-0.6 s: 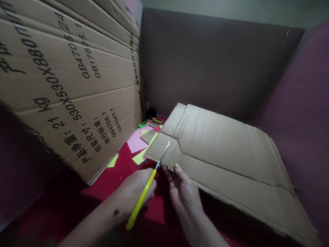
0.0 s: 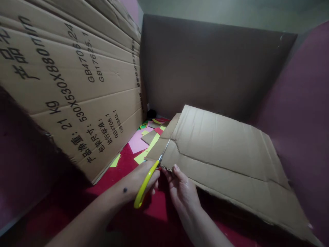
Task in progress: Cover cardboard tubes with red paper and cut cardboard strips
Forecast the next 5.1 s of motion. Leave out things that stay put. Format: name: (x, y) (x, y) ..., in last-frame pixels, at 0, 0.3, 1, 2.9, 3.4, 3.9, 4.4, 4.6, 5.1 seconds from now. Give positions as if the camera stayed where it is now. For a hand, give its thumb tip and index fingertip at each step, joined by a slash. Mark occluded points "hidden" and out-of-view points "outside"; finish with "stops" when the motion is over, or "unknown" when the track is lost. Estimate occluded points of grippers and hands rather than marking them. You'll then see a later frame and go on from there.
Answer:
scissors with red and yellow handles: (155, 167) (155, 167) (150, 168) (177, 185) stops
large plain cardboard sheet: (229, 165) (231, 165) (231, 169) (106, 91) (98, 106) (149, 112) stops
long cardboard strip: (163, 141) (167, 140) (164, 146) (220, 152) (220, 152) (220, 152) (195, 144) (199, 134) (228, 149)
right hand: (174, 164)/(176, 166) (175, 165)/(176, 167) (173, 165)/(174, 169) (168, 167)/(168, 163) (195, 153)/(194, 169) (199, 151)/(203, 157) (204, 153)/(208, 158) (206, 151)/(212, 158) (212, 146)/(208, 149)

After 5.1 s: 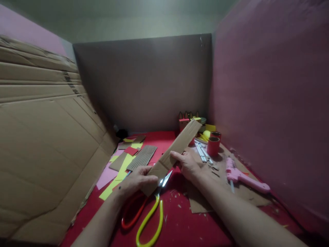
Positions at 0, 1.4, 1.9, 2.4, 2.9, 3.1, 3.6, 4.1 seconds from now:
long cardboard strip: (171, 156) (159, 160) (157, 166) (157, 167) (158, 172) (160, 169) (163, 167) (160, 170)
left hand: (158, 179)/(160, 178) (153, 170)/(154, 156) (154, 182)/(156, 169) (154, 178)/(156, 170) (152, 169)/(157, 165) (157, 178)/(160, 168) (156, 180)/(162, 170) (156, 178)/(163, 170)
right hand: (171, 152)/(171, 155) (176, 148)/(171, 151) (169, 158)/(168, 154) (169, 160)/(168, 154) (168, 162)/(165, 158) (168, 161)/(165, 157) (171, 164)/(164, 150) (170, 165)/(164, 152)

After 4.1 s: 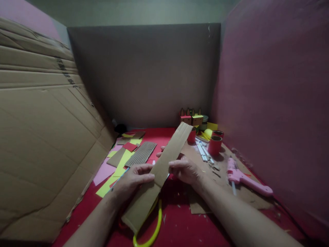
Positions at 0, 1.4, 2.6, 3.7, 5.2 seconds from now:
long cardboard strip: (161, 171) (174, 155) (158, 170) (159, 183) (174, 151)
left hand: (156, 177)/(162, 168) (149, 181)/(158, 170) (131, 158)/(126, 162) (146, 166)/(145, 167) (182, 186)/(180, 182)
right hand: (170, 164)/(164, 150) (170, 159)/(168, 143) (169, 155)/(158, 161) (156, 177)/(149, 181) (174, 148)/(171, 150)

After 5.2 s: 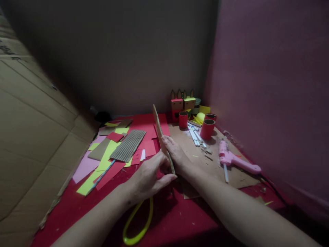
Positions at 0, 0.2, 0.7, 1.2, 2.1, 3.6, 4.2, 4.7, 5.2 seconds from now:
long cardboard strip: (163, 139) (164, 138) (165, 138) (166, 140) (168, 140) (166, 140) (169, 140) (169, 143) (168, 144)
left hand: (173, 177)/(171, 172) (172, 177)/(171, 173) (170, 176)/(173, 173) (170, 178)/(172, 176) (170, 175)/(171, 181) (168, 177)/(170, 179) (169, 174)/(170, 181) (169, 175)/(172, 174) (171, 176)/(172, 178)
right hand: (163, 136)/(160, 138) (163, 136)/(161, 137) (164, 136)/(162, 137) (165, 137)/(165, 136) (166, 136)/(168, 134) (166, 137)/(167, 137) (167, 136)/(169, 137) (170, 136)/(169, 142) (168, 137)/(167, 144)

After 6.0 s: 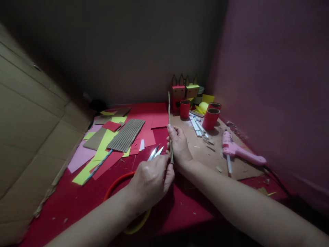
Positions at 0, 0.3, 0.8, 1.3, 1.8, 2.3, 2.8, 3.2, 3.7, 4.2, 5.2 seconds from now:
long cardboard strip: (170, 130) (169, 126) (153, 124) (149, 121) (155, 123) (152, 126) (150, 128) stops
left hand: (171, 165)/(173, 165) (168, 164)/(170, 168) (153, 149)/(153, 154) (152, 149)/(150, 154) (151, 147)/(148, 152) (150, 148)/(148, 153) stops

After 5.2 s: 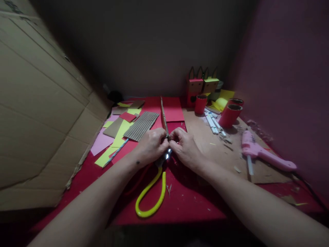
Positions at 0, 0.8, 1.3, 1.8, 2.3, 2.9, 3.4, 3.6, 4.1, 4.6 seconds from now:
left hand: (165, 140)/(165, 145) (165, 139)/(165, 145) (165, 138)/(164, 145) (163, 139)/(162, 144) (168, 139)/(169, 139) (168, 138)/(168, 134) (165, 139)/(168, 137) (166, 139)/(168, 138) stops
right hand: (172, 141)/(173, 142) (172, 140)/(172, 141) (170, 141)/(171, 140) (171, 141)/(171, 142) (171, 136)/(174, 138) (173, 135)/(174, 136) (173, 137)/(173, 138) stops

